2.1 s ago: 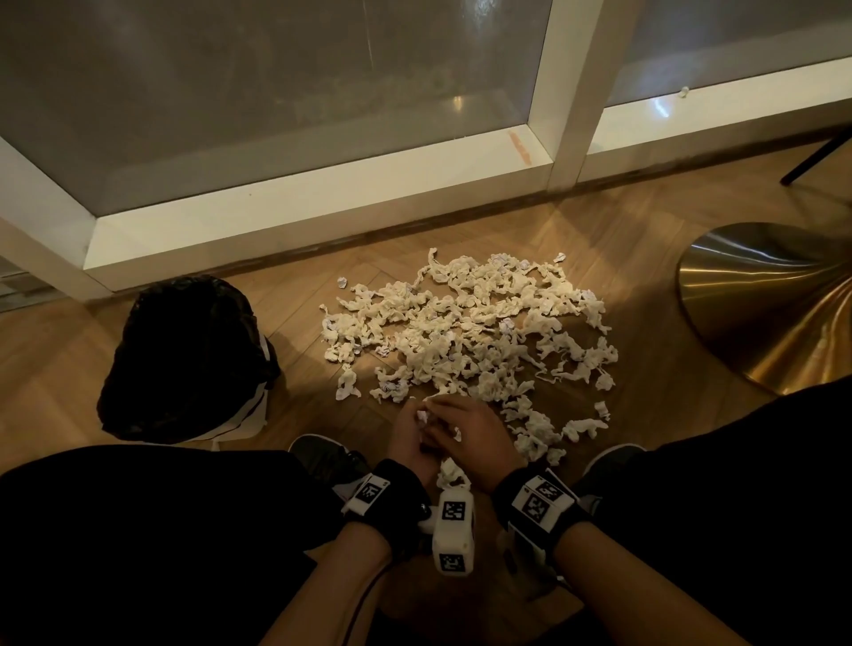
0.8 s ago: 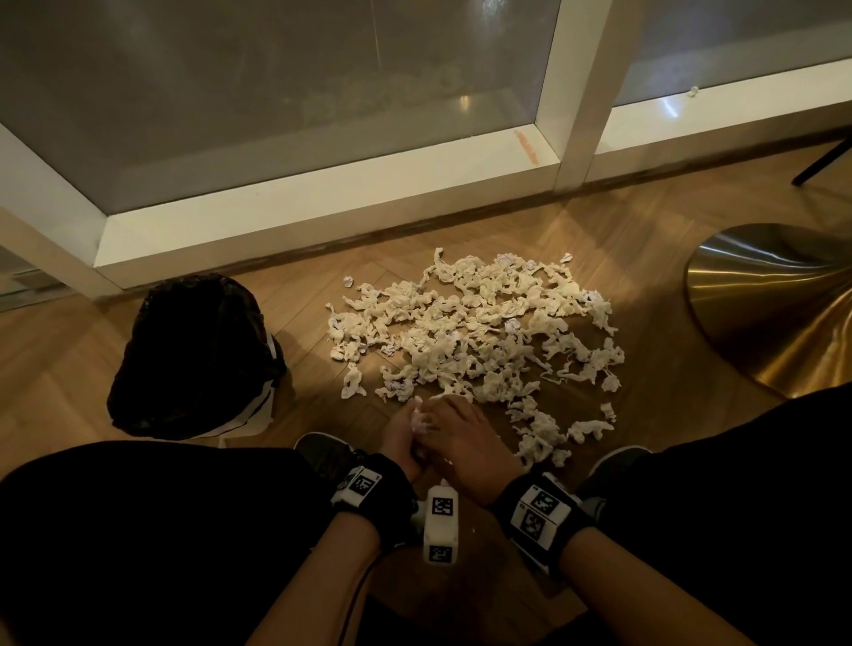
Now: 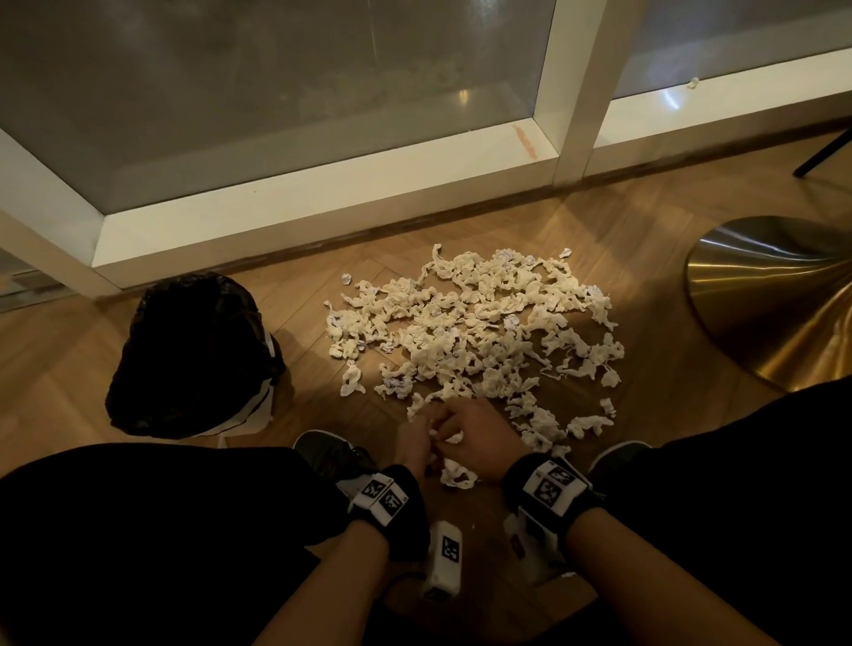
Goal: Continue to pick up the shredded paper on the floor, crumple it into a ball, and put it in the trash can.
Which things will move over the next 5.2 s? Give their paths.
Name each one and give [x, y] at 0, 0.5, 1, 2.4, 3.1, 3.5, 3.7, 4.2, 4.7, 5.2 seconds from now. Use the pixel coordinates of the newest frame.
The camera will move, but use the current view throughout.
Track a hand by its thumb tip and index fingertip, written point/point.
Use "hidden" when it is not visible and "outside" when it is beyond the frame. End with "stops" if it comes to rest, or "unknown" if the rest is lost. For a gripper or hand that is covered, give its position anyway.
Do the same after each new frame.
wad of white shredded paper: [439, 434] [464, 440] [422, 405] [171, 336] hidden hidden hidden hidden hidden hidden
left hand: [430, 403]/[450, 420] [475, 443]/[475, 467] [446, 386]/[440, 419] [182, 323]/[182, 319] [232, 323]/[244, 334] [343, 352]/[350, 360] [352, 338]/[358, 348] [359, 324]/[358, 315] [370, 342]/[376, 344] [385, 360]/[379, 352]
right hand: [430, 442]/[430, 442] [463, 476]/[452, 428] [447, 415]/[447, 397] [465, 450]/[468, 456] [474, 463]/[478, 465] [476, 468]/[479, 464] [470, 465]/[473, 452] [461, 447]/[466, 415] [460, 404]/[463, 392] [428, 357]/[420, 356]

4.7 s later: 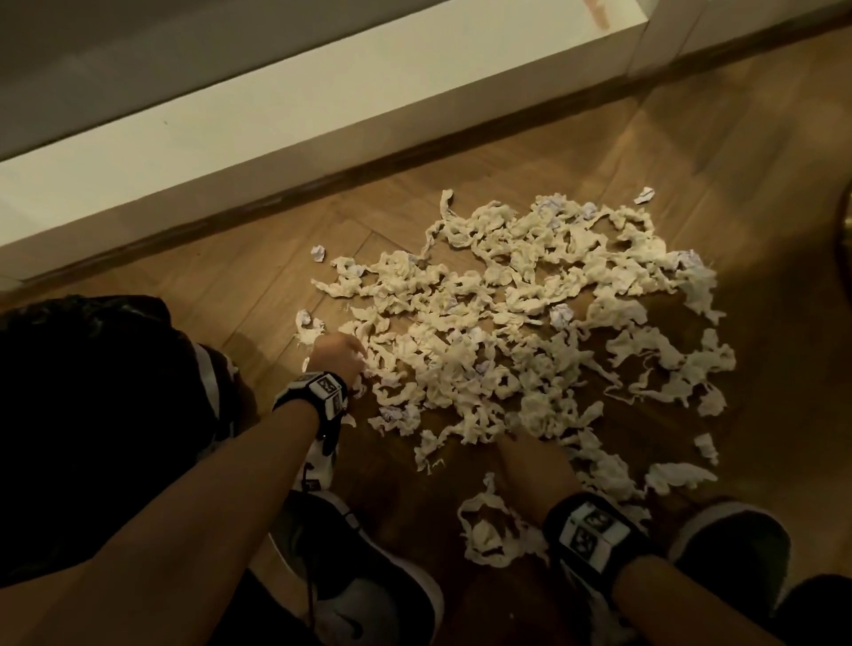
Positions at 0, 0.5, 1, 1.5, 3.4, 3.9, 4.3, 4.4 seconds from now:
wad of white shredded paper: hidden [420, 364] [467, 374] [472, 561] outside outside [483, 643] [493, 636]
left hand: [356, 358]/[365, 358] [376, 404]/[367, 391] [415, 433]/[409, 429] [458, 532]/[500, 535] unknown
right hand: [490, 464]/[494, 437] [441, 383]/[429, 376] [483, 399]/[473, 390] [474, 599]/[464, 574] outside/[431, 624] outside/[445, 611] [459, 635]/[459, 589] [482, 603]/[466, 556]

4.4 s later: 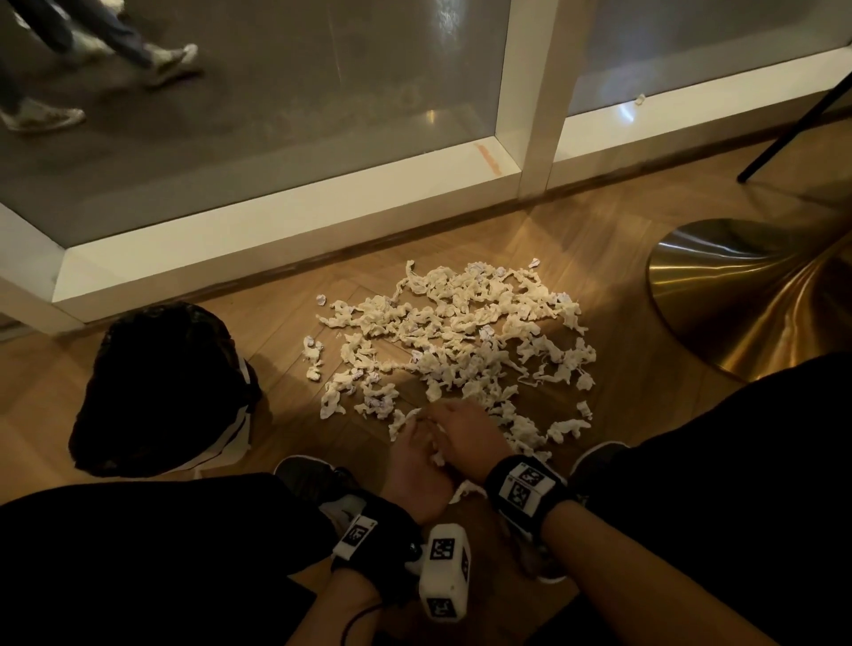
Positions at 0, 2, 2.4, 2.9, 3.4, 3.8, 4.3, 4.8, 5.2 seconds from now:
wad of white shredded paper: [433, 446] [404, 427] [408, 439] [417, 437] [423, 449] [430, 451] [305, 356] [111, 363] hidden
left hand: [422, 416]/[456, 416] [401, 402]/[430, 393] [407, 408]/[429, 404] [415, 404]/[443, 410] [426, 428]/[438, 440] [450, 454]/[457, 466] [323, 338]/[320, 367] [104, 328]/[118, 342] [142, 327]/[151, 337]
right hand: [426, 424]/[418, 409] [404, 430]/[393, 403] [401, 445]/[392, 416] [406, 440]/[411, 440] [410, 466]/[417, 432] [433, 485]/[419, 438] [436, 438]/[444, 413] [469, 472]/[468, 448] [465, 473]/[463, 462]

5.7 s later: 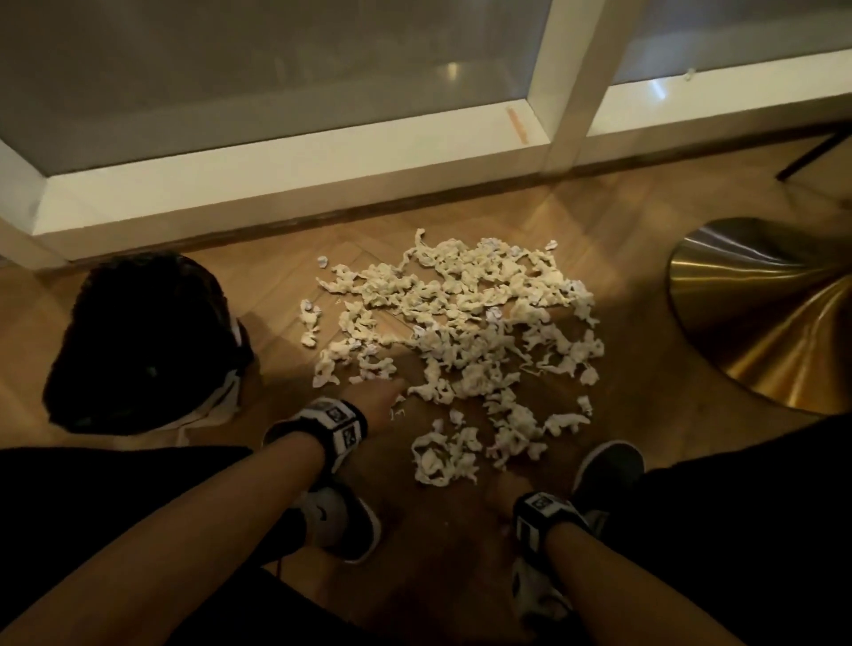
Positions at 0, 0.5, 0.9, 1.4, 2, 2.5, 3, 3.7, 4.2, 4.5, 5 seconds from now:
clump of white shredded paper: [446, 456] [466, 458] [469, 463] [459, 427] [424, 467] [396, 483] [384, 471] [383, 466] [322, 448] [357, 500] [356, 494]
small bunch of paper scraps: [377, 366] [377, 366] [377, 366] [377, 366] [377, 366] [377, 366] [377, 366] [377, 366] [377, 366] [377, 366] [360, 388]
left hand: [402, 417]/[407, 386] [444, 459]/[485, 446] [467, 456]/[472, 454] [460, 437]/[458, 439] [421, 436]/[449, 442] [401, 463]/[423, 468] [385, 447]/[415, 452] [375, 418]/[392, 457] [326, 412]/[330, 447] [368, 476]/[361, 503] [360, 471]/[360, 494]
right hand: [485, 484]/[489, 487] [481, 471]/[498, 451] [474, 464]/[489, 451] [455, 446]/[456, 417] [414, 463]/[417, 454] [393, 495]/[399, 490] [385, 500]/[379, 484] [408, 486]/[399, 477] [420, 451]/[412, 424] [409, 401]/[363, 365] [370, 391]/[363, 384]

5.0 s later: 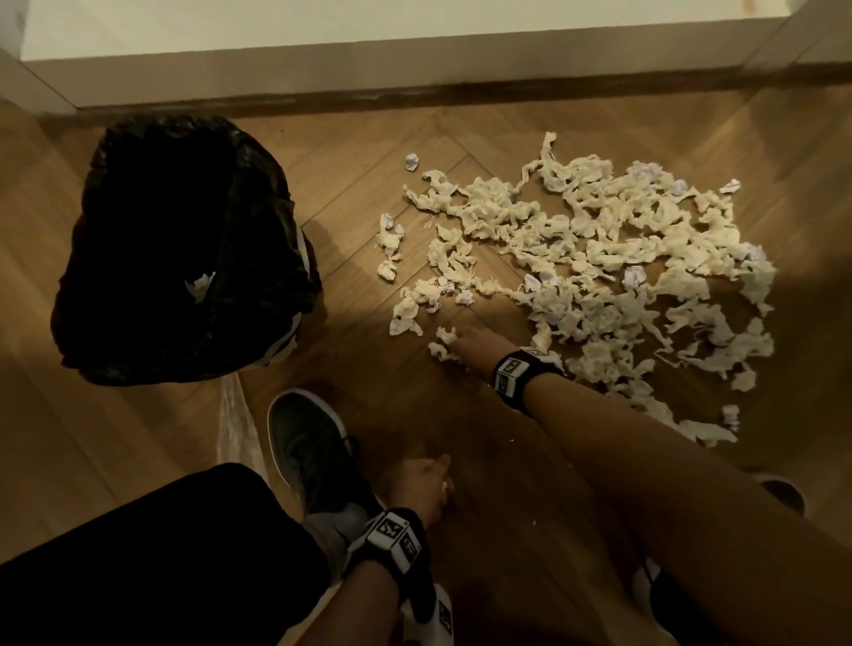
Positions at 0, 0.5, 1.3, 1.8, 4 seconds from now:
clump of white shredded paper: [443, 487] [458, 472] [576, 522] [578, 530] [561, 565]
small bunch of paper scraps: [446, 345] [505, 403] hidden hidden hidden
left hand: [445, 454]/[448, 489] [461, 438]/[473, 464] unknown
right hand: [462, 353]/[449, 340] [502, 413]/[500, 392] [584, 502]/[572, 502] [594, 482]/[564, 477] [585, 605]/[552, 526]

